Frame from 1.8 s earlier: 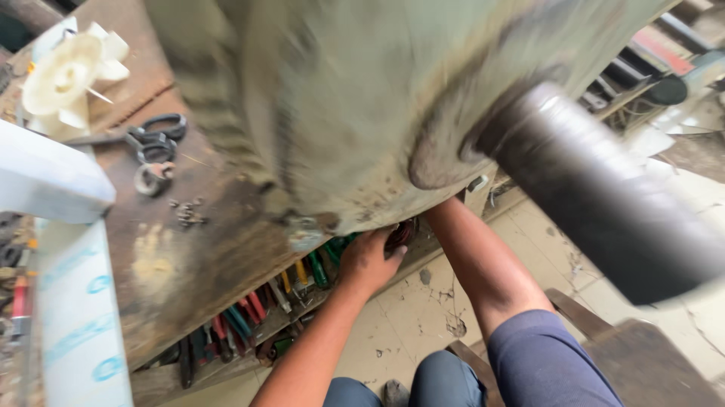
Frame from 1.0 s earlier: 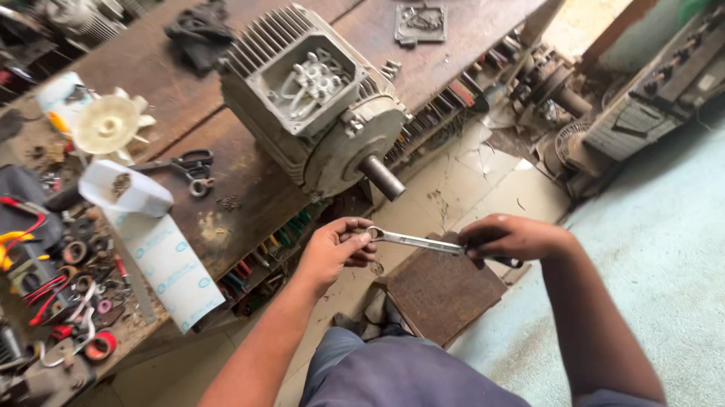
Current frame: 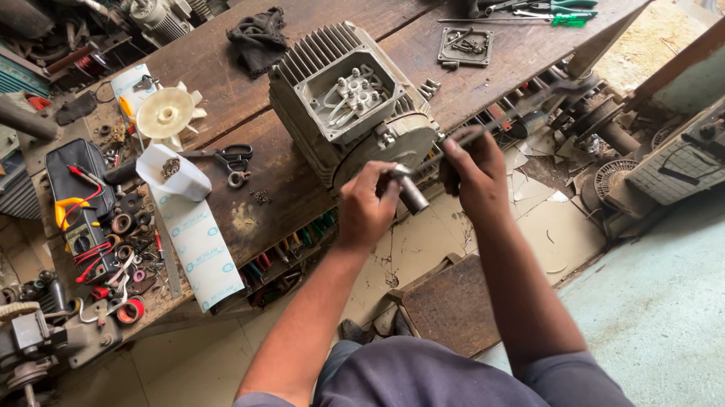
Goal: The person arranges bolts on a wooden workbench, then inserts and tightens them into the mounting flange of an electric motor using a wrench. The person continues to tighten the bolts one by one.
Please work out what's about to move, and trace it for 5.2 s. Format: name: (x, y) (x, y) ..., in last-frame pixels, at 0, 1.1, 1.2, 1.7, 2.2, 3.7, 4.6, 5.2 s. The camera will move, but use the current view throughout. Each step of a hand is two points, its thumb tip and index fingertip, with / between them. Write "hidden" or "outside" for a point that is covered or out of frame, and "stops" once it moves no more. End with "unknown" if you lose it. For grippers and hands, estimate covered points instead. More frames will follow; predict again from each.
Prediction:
silver offset ring wrench: (481, 130) (363, 139) (386, 117) (451, 134) (471, 153) (426, 93) (439, 150) (468, 135)
steel hex bolt: (386, 139) (375, 159) (384, 150) (388, 140) stops
left hand: (398, 172)/(395, 168) (393, 152)/(377, 150) (394, 152)/(378, 150) (390, 150)/(380, 144) (362, 160)/(376, 145) (391, 149)/(380, 142) (394, 151)/(379, 142) (395, 160)/(378, 144)
right hand: (452, 147)/(452, 142) (374, 153)/(370, 140) (388, 144)/(381, 134) (462, 122)/(455, 122) (467, 159)/(460, 144) (429, 121)/(427, 112) (447, 156)/(445, 150) (471, 141)/(444, 140)

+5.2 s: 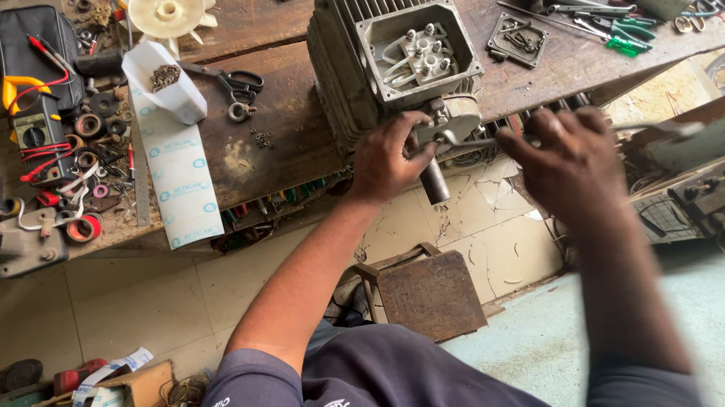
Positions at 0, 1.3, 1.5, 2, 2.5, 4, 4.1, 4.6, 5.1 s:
silver offset ring wrench: (527, 138) (501, 124) (444, 156) (500, 158) (480, 111) (455, 162) (455, 164) (489, 187) (488, 236)
brown wooden stool: (431, 297) (431, 297) (431, 297) (431, 297) (431, 297) (431, 297) (431, 297) (441, 290) (446, 287)
left hand: (436, 142)/(425, 120) (439, 125)/(430, 112) (440, 125)/(432, 113) (437, 143)/(429, 129) (442, 134)/(432, 111) (442, 122)/(440, 110) (444, 123)/(441, 110) (455, 164)/(457, 149) (470, 198)/(464, 195)
right hand: (526, 146)/(499, 137) (492, 133)/(490, 122) (441, 155)/(442, 143) (496, 159)/(485, 145) (479, 132)/(492, 122) (445, 171)/(447, 163) (441, 172)/(443, 164) (468, 260)/(489, 263) (505, 252)/(498, 269)

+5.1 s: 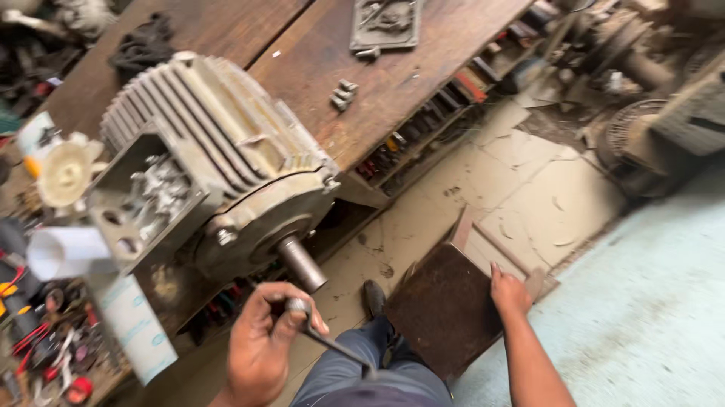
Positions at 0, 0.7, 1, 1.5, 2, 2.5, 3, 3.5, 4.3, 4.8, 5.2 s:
silver offset ring wrench: (338, 347) (397, 279) (464, 242) (451, 213) (341, 234) (198, 259) (171, 269) (245, 215) (308, 231) (194, 278) (167, 281)
brown wooden stool: (444, 310) (562, 203) (608, 168) (597, 158) stops
steel hex bolt: (224, 236) (224, 236) (224, 236) (224, 236) (224, 236) (224, 239) (223, 242) (223, 244) (215, 242) (229, 236) (239, 232)
left hand: (296, 314)/(302, 301) (395, 274)/(394, 264) (438, 234)/(433, 220) (391, 224)/(385, 214) (287, 294)/(276, 285) (238, 261)/(209, 261) (254, 242)/(238, 251) (252, 247)/(227, 242) (229, 264)/(204, 259) (264, 247)/(245, 253) (255, 245)/(230, 246)
right hand: (492, 255)/(498, 271) (622, 144)/(625, 164) (667, 109)/(694, 120) (481, 223)/(445, 180) (408, 206)/(371, 181) (180, 292)/(202, 264) (123, 331)/(126, 305) (231, 250)/(225, 239) (349, 186)/(324, 214) (179, 312)/(176, 282) (139, 329)/(146, 296)

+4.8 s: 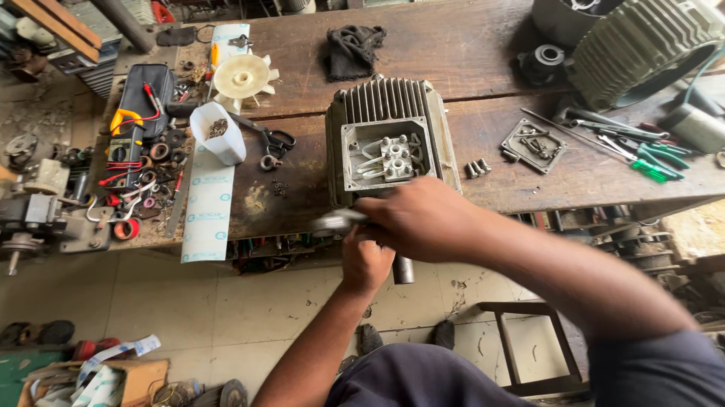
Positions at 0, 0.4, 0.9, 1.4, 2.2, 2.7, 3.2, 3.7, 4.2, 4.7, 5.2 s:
silver offset ring wrench: (365, 219) (351, 210) (444, 239) (424, 246) (367, 210) (399, 230) (424, 246) (482, 236) (456, 239) (433, 242) (416, 244)
left hand: (399, 231)/(391, 226) (398, 226)/(387, 215) (404, 217)/(403, 205) (406, 222)/(408, 211) (399, 230)/(391, 221) (398, 222)/(388, 215) (401, 217)/(395, 206) (394, 240)/(388, 228) (400, 226)/(391, 218) (398, 221)/(390, 211) (404, 217)/(394, 209)
right hand: (377, 236)/(380, 217) (352, 229)/(359, 212) (456, 251)/(443, 252) (415, 249)/(422, 234) (369, 215)/(356, 200) (346, 211)/(331, 200) (436, 259)/(434, 255) (529, 243)/(535, 225) (305, 204)/(289, 202) (381, 210)/(364, 195) (424, 257)/(420, 248)

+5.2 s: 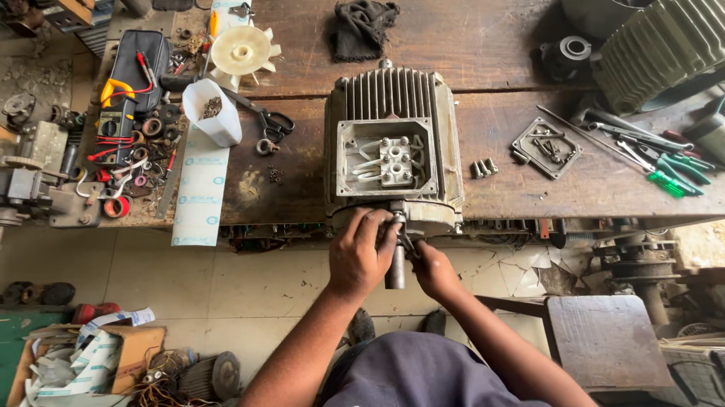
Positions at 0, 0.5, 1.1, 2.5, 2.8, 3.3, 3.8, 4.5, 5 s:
silver offset ring wrench: (411, 249) (480, 234) hidden (444, 257) (476, 230) (452, 244) (435, 254) (450, 226) hidden
left hand: (398, 225)/(388, 217) (393, 241)/(386, 231) (395, 231)/(384, 235) (386, 243)/(378, 236) (393, 240)/(384, 229) (392, 223)/(380, 207) (395, 224)/(384, 213) (387, 234)/(379, 222) (391, 226)/(378, 216)
right hand: (419, 258)/(416, 248) (512, 237)/(528, 219) (310, 226)/(289, 202) (455, 258)/(456, 242) (514, 231)/(532, 220) (265, 233)/(266, 215) (449, 265)/(452, 239) (442, 240)/(455, 222) (295, 215)/(313, 207)

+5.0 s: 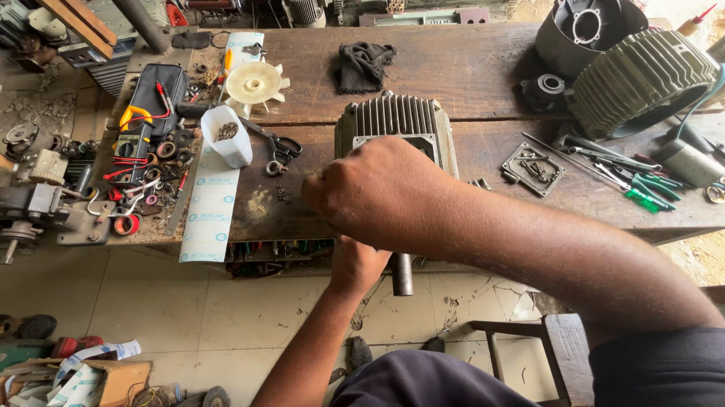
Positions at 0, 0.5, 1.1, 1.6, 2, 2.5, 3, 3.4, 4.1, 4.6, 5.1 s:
silver offset ring wrench: hidden hidden hidden hidden hidden (454, 254) (452, 270) (415, 215) (436, 241) (448, 256) (434, 290)
left hand: (401, 231)/(389, 221) (403, 228)/(389, 217) (406, 234)/(396, 224) (403, 234)/(394, 224) (400, 233)/(387, 220) (404, 227)/(392, 220) (394, 256)/(382, 251) (407, 240)/(394, 234) (397, 226)/(384, 216) (405, 227)/(395, 219) (390, 255)/(375, 240)
right hand: (326, 207)/(342, 199) (305, 229)/(317, 222) (319, 218)/(321, 196) (283, 250)/(287, 243) (278, 238)/(271, 229) (479, 278)/(476, 259) (486, 287)/(481, 266) (403, 207)/(416, 200) (350, 238)/(353, 217) (466, 279)/(466, 258) (479, 288)/(476, 275)

